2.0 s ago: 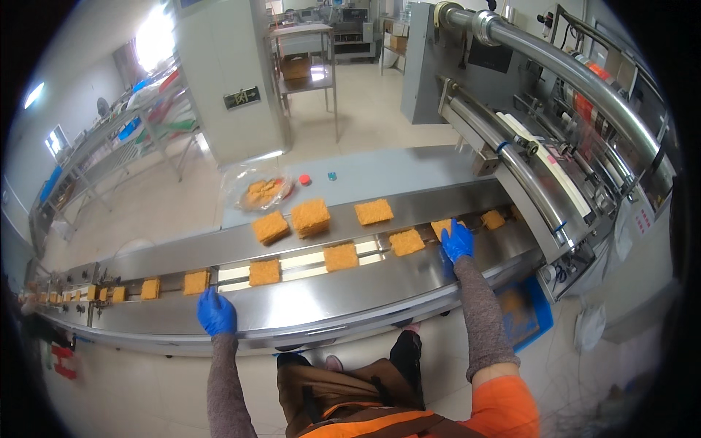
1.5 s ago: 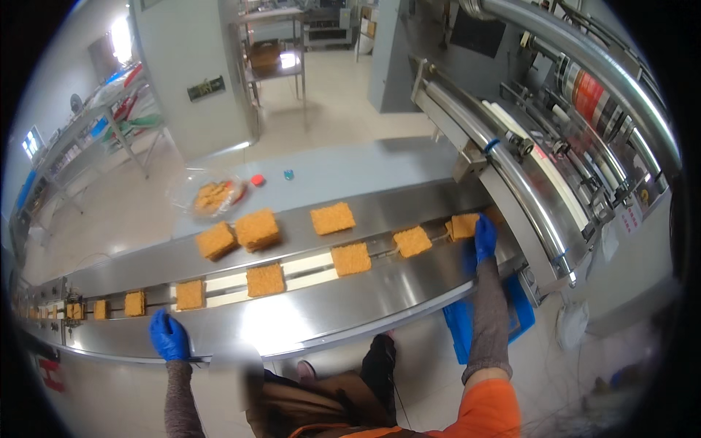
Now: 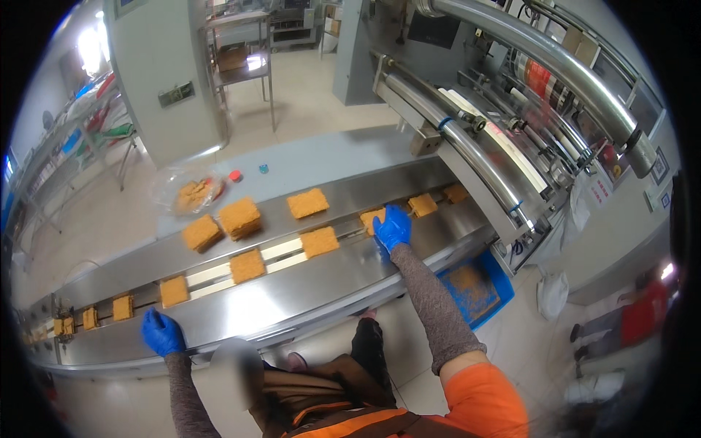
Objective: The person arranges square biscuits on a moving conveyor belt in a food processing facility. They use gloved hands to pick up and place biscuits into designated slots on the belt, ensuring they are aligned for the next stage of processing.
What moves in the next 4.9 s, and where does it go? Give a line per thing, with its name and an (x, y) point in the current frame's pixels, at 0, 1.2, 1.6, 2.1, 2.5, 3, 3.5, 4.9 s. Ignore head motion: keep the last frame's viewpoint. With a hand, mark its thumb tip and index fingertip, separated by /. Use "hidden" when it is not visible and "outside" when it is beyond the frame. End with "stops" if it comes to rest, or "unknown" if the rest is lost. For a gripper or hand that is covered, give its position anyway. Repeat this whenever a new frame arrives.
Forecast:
left hand: (158, 315)/(153, 309) (164, 299)/(159, 296) (186, 286)/(182, 280) (190, 281)/(186, 273) (174, 294)/(171, 286) (164, 318)/(162, 312) (168, 317)/(166, 310) (184, 297)/(179, 289)
right hand: (377, 219)/(387, 208) (332, 231)/(337, 236) (369, 212)/(375, 211) (337, 226)/(352, 215) (323, 234)/(336, 226) (338, 235)/(348, 222) (343, 228)/(369, 207) (328, 232)/(341, 225)

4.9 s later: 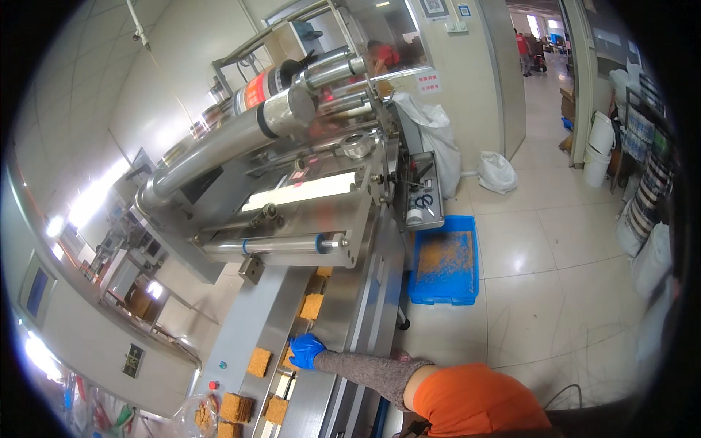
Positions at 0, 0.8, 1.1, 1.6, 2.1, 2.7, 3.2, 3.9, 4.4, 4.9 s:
right hand: (294, 359)/(297, 346) (294, 358)/(299, 345) (294, 360)/(285, 346) (295, 354)/(293, 334) (296, 359)/(303, 351) (313, 315)/(318, 298) (322, 293)/(328, 282) (306, 329)/(305, 317) (300, 346)/(299, 336) (299, 346)/(293, 335)

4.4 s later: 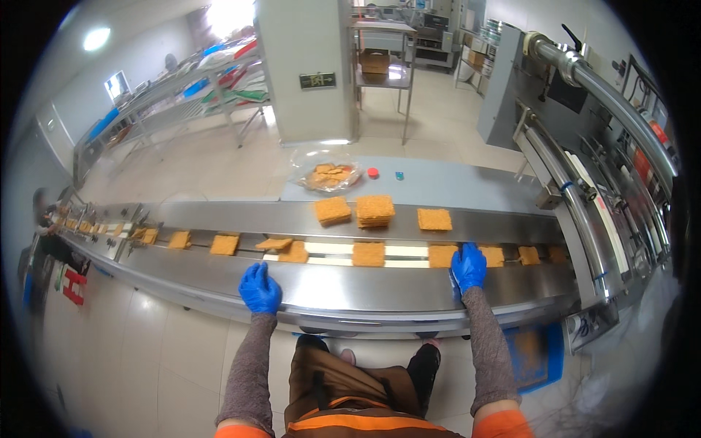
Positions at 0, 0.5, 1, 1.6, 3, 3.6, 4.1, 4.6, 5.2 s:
square orange biscuit: hidden (164, 239) (164, 239) (164, 239) (164, 239) (164, 239) (164, 239) (440, 256) (452, 256)
right hand: (456, 254)/(465, 249) (456, 252)/(465, 243) (454, 255)/(467, 244) (487, 254)/(502, 244) (456, 257)/(468, 247) (443, 259)/(451, 255) (450, 256)/(466, 245) (448, 257)/(460, 254) (456, 258)/(470, 252)

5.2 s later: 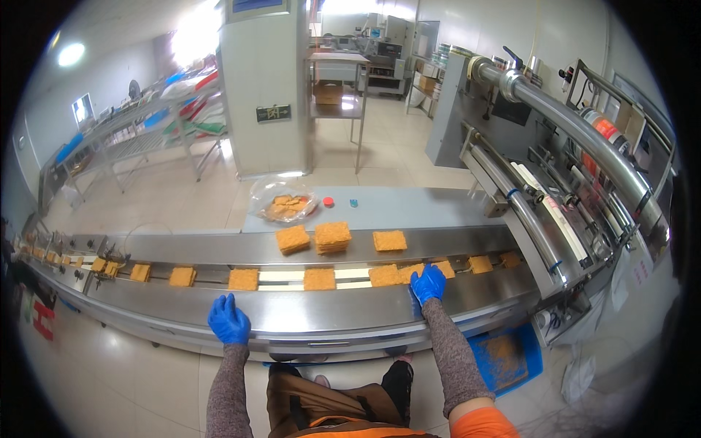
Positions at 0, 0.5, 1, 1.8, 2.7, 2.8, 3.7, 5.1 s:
square orange biscuit: (411, 273) (417, 267) (450, 271) (518, 261) (527, 255) (525, 253) (425, 271) (371, 306)
left hand: (235, 309)/(231, 298) (234, 310)/(229, 298) (236, 309)/(232, 295) (304, 316)/(301, 299) (306, 317)/(300, 300) (305, 319)/(300, 301) (331, 318)/(321, 293) (373, 314)/(367, 288)
right hand: (414, 274)/(428, 267) (423, 270)/(432, 268) (456, 259)/(459, 251) (526, 258)/(529, 257) (521, 259)/(536, 253) (520, 258)/(534, 252) (411, 281)/(435, 261) (419, 270)/(434, 262)

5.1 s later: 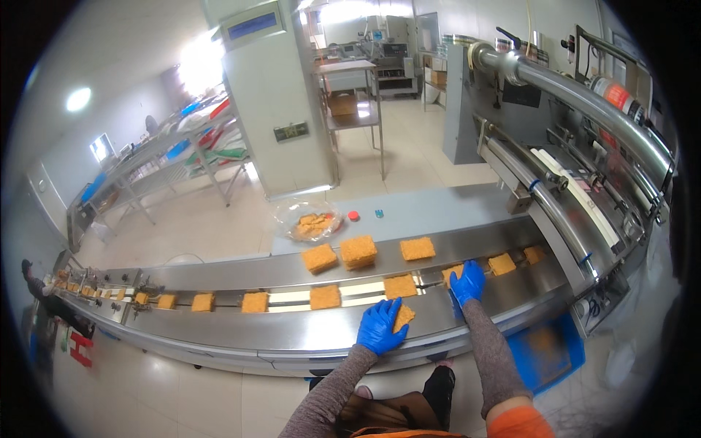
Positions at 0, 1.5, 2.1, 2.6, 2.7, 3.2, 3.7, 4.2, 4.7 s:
square orange biscuit: (403, 318) (422, 246) (416, 245) (409, 245) stops
left hand: (406, 325)/(398, 299) (417, 259)/(420, 220) (412, 259)/(415, 225) (405, 346)/(418, 315) (370, 356)/(373, 325) (268, 314)/(245, 305) (266, 313)/(251, 305) (271, 308)/(257, 301) (284, 311)/(278, 307)
right hand: (452, 274)/(467, 264) (435, 280)/(442, 275) (435, 278)/(449, 269) (438, 279)/(444, 281) (436, 279)/(443, 280) (445, 271)/(448, 265) (449, 271)/(460, 258) (429, 305)/(430, 292) (408, 342)/(413, 317)

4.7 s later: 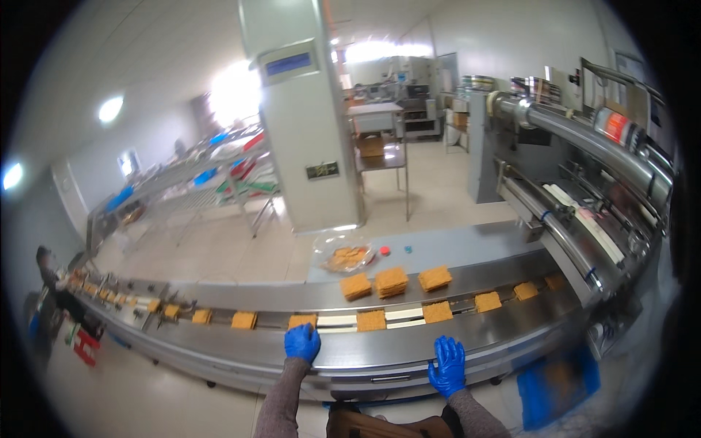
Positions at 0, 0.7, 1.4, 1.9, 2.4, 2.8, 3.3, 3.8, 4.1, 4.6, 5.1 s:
left hand: (316, 334)/(310, 330) (312, 328)/(307, 323) (312, 328)/(301, 319) (301, 325)/(290, 315) (311, 331)/(304, 322) (306, 328)/(291, 321) (311, 329)/(303, 321) (311, 329)/(305, 328) (310, 329)/(303, 323) (314, 329)/(312, 327) (311, 329)/(309, 330)

